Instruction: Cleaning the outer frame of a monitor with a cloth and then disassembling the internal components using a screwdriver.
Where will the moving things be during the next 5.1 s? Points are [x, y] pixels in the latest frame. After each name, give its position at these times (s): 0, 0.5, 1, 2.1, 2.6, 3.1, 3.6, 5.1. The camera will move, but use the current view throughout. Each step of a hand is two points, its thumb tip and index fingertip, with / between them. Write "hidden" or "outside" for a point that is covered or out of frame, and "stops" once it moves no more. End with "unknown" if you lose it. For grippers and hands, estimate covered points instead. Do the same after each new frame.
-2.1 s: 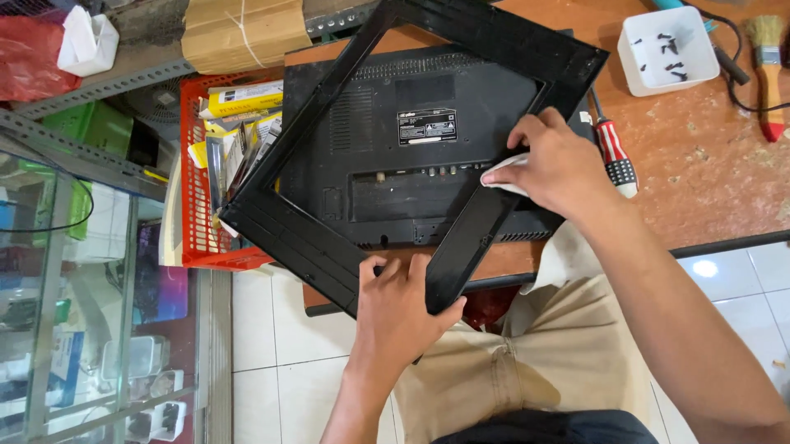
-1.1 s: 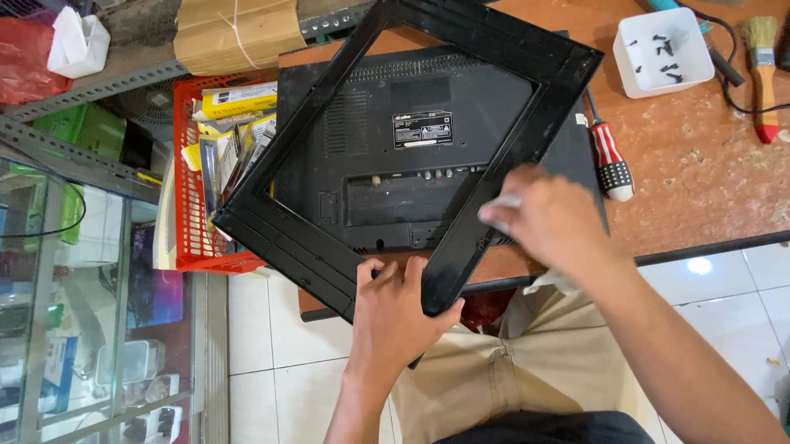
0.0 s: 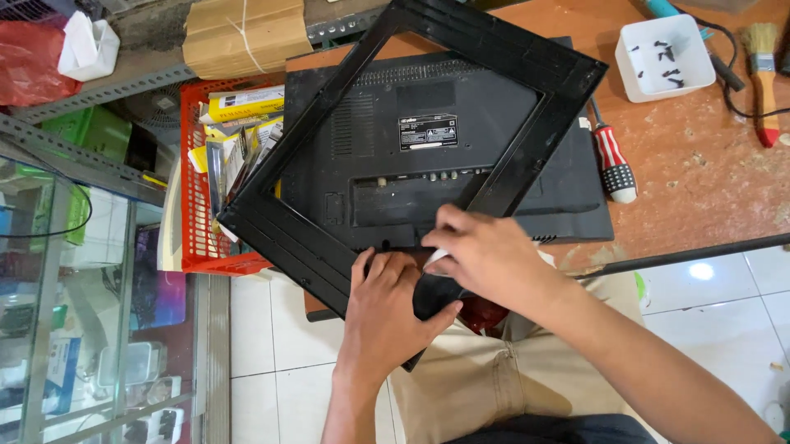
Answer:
black monitor bezel frame: [316, 111] [318, 110] [317, 107] [324, 104] [331, 101] [336, 93] [363, 93] outside
white cleaning cloth: [438, 260] [442, 249] [524, 273] [568, 266] [571, 244] [615, 243] [708, 198] [692, 145]
left hand: [458, 302]/[418, 281] [461, 297]/[417, 280] [462, 294]/[418, 287] [494, 279]/[444, 226] [455, 295]/[418, 240] [460, 274]/[464, 220] [423, 278]/[448, 225] [333, 156]/[296, 84]
right hand: [432, 269]/[431, 244] [432, 262]/[444, 250] [467, 217]/[484, 189] [557, 196]/[556, 209] [559, 195]/[563, 196] [628, 158]/[626, 159] outside outside

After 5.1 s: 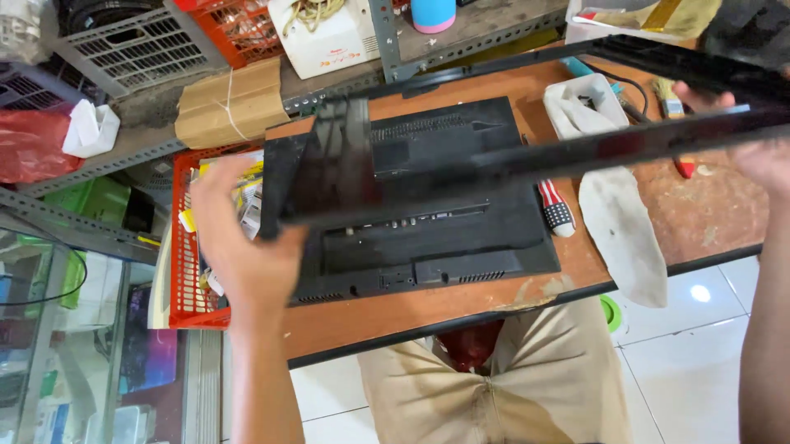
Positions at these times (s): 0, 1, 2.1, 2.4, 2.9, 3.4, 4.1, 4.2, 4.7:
black monitor bezel frame: [463, 76] [442, 87] stops
stars-and-stripes screwdriver: [552, 200] [552, 200] [552, 200] [552, 200] [552, 200] [552, 200] [549, 171] [545, 168] [518, 175]
clear plastic tub of supplies: [630, 22] [630, 22] [626, 10] [629, 11] [656, 10] [625, 31] stops
left hand: [288, 216]/[251, 164] [270, 13]/[275, 40] [334, 90]/[297, 91] [334, 93]/[297, 93] [335, 93]/[296, 94] [377, 135]/[361, 112] [424, 311]/[413, 253] [420, 299]/[412, 262] [275, 251]/[251, 236]
right hand: [779, 69]/[681, 89] [524, 133]/[533, 136] [631, 55]/[642, 56] [626, 53]/[647, 35] [656, 44]/[677, 31] [478, 223]/[480, 181] [565, 189]/[556, 178] [567, 186]/[562, 175] [504, 286]/[518, 229]

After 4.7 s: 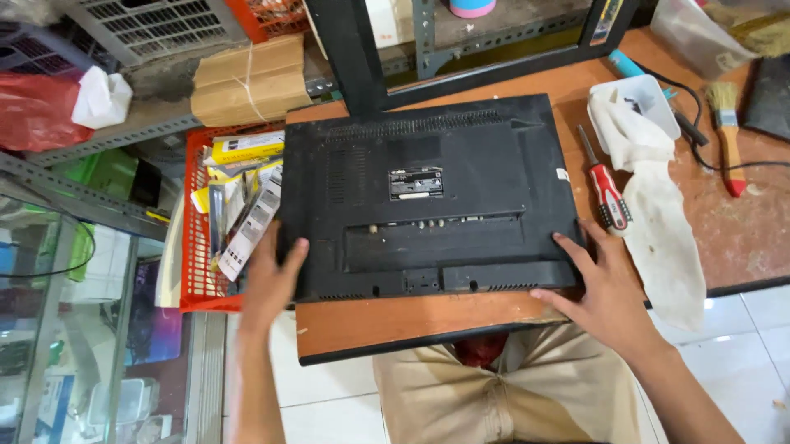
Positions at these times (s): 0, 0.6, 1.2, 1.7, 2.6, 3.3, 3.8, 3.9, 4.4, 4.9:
black LCD monitor body: [427, 201] [427, 246] [444, 238] [410, 127] [415, 207] [431, 221] [437, 225] [438, 218] stops
stars-and-stripes screwdriver: [605, 187] [605, 187] [605, 187] [605, 187] [605, 187] [605, 187] [605, 187] [605, 187] [605, 187] [590, 233]
left hand: [302, 240]/[275, 222] [275, 291]/[279, 276] [212, 306]/[213, 277] [191, 202]/[201, 196] [227, 219]/[259, 240] [271, 220]/[285, 239] [273, 241]/[264, 242] [278, 276]/[270, 277] [296, 283]/[294, 285] [295, 284]/[276, 276]
right hand: [538, 293]/[558, 234] [560, 331]/[558, 287] [685, 266]/[715, 204] [717, 69]/[647, 58] [609, 120]/[626, 165] [558, 148]/[564, 155] [565, 168]/[581, 154] [577, 184]/[591, 164] [614, 170]/[611, 152] [621, 212]/[610, 171]

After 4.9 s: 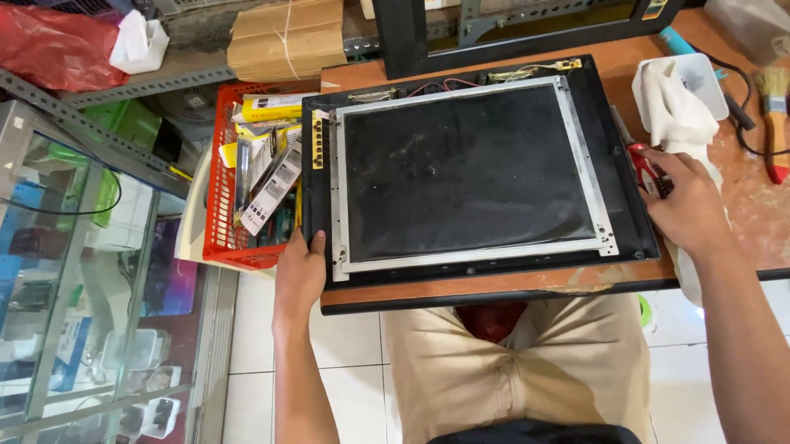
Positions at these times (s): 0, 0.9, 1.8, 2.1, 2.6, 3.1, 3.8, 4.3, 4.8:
stars-and-stripes screwdriver: [643, 165] outside outside outside outside outside outside outside outside
left hand: [317, 233]/[297, 227] [363, 228]/[359, 222] [514, 220]/[493, 184] [513, 221]/[494, 183] [513, 220]/[493, 184] [521, 223]/[492, 183] [510, 227]/[493, 185] stops
right hand: [647, 191]/[641, 148] outside [632, 140]/[616, 157] [634, 141]/[616, 157] [628, 142]/[614, 157] [627, 143]/[615, 160] [624, 144]/[611, 160] [622, 147]/[611, 164] [608, 152]/[610, 160]

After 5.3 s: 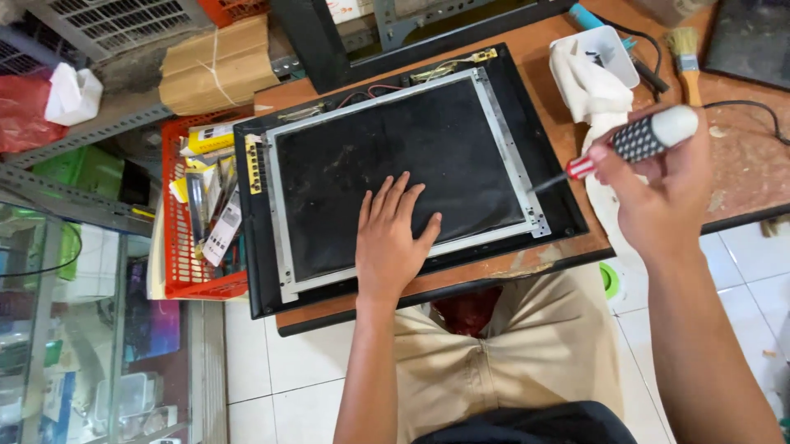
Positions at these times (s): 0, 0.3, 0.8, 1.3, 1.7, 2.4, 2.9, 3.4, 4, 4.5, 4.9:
stars-and-stripes screwdriver: [605, 154] [596, 173] [597, 169] [592, 170] [559, 167] [571, 164] [582, 164] [567, 156] [577, 159] [562, 148] [543, 165]
left hand: [436, 215]/[423, 188] [506, 230]/[509, 197] [522, 228]/[523, 214] [526, 226]/[523, 202] [526, 228]/[521, 203] [525, 226]/[526, 204] [525, 228]/[528, 203] [526, 227]/[527, 208] [525, 226]/[527, 204] [528, 218]/[531, 203] [538, 204]/[534, 204]
right hand: [593, 150]/[635, 129] [569, 183]/[613, 153] [573, 179]/[614, 144] [563, 183]/[605, 148] [530, 180]/[579, 121] [555, 189]/[558, 159] [593, 142]/[563, 173] [593, 117]/[571, 110] [584, 96]/[570, 116] [588, 75]/[571, 104] [616, 55]/[583, 74]

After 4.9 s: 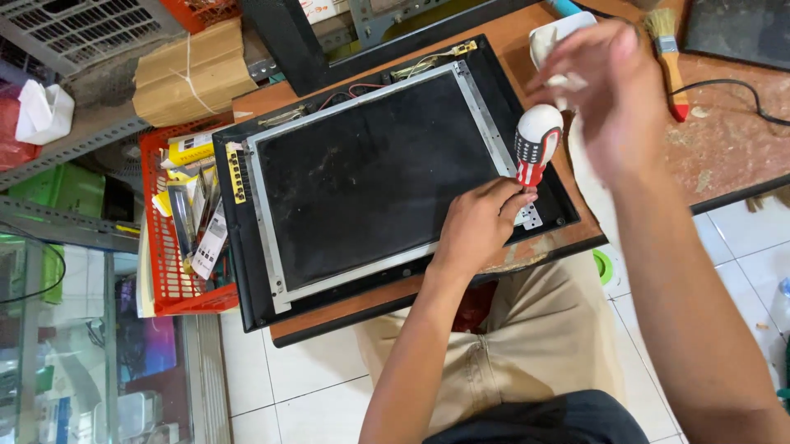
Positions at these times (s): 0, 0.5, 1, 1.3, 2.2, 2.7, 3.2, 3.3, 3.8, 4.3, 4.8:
white cleaning cloth: [583, 154] [627, 117] [729, 76] [701, 74] stops
left hand: [529, 197]/[525, 198] [528, 198]/[526, 199] [527, 196]/[524, 197] [528, 201]/[528, 199] [535, 203]/[521, 196] [541, 199]/[529, 164] [550, 180]/[513, 170] [551, 182]/[523, 145] [547, 185]/[528, 162] [558, 183]/[535, 164] [546, 178]/[519, 162]
right hand: [598, 43]/[567, 64] [655, 54]/[663, 46] [726, 67]/[772, 29] [622, 165]/[629, 95] [557, 171]/[549, 118] [541, 157]/[535, 110] [530, 158]/[532, 102] [540, 146]/[535, 102] [536, 155]/[532, 110] [535, 148]/[544, 106] [532, 211]/[525, 200]

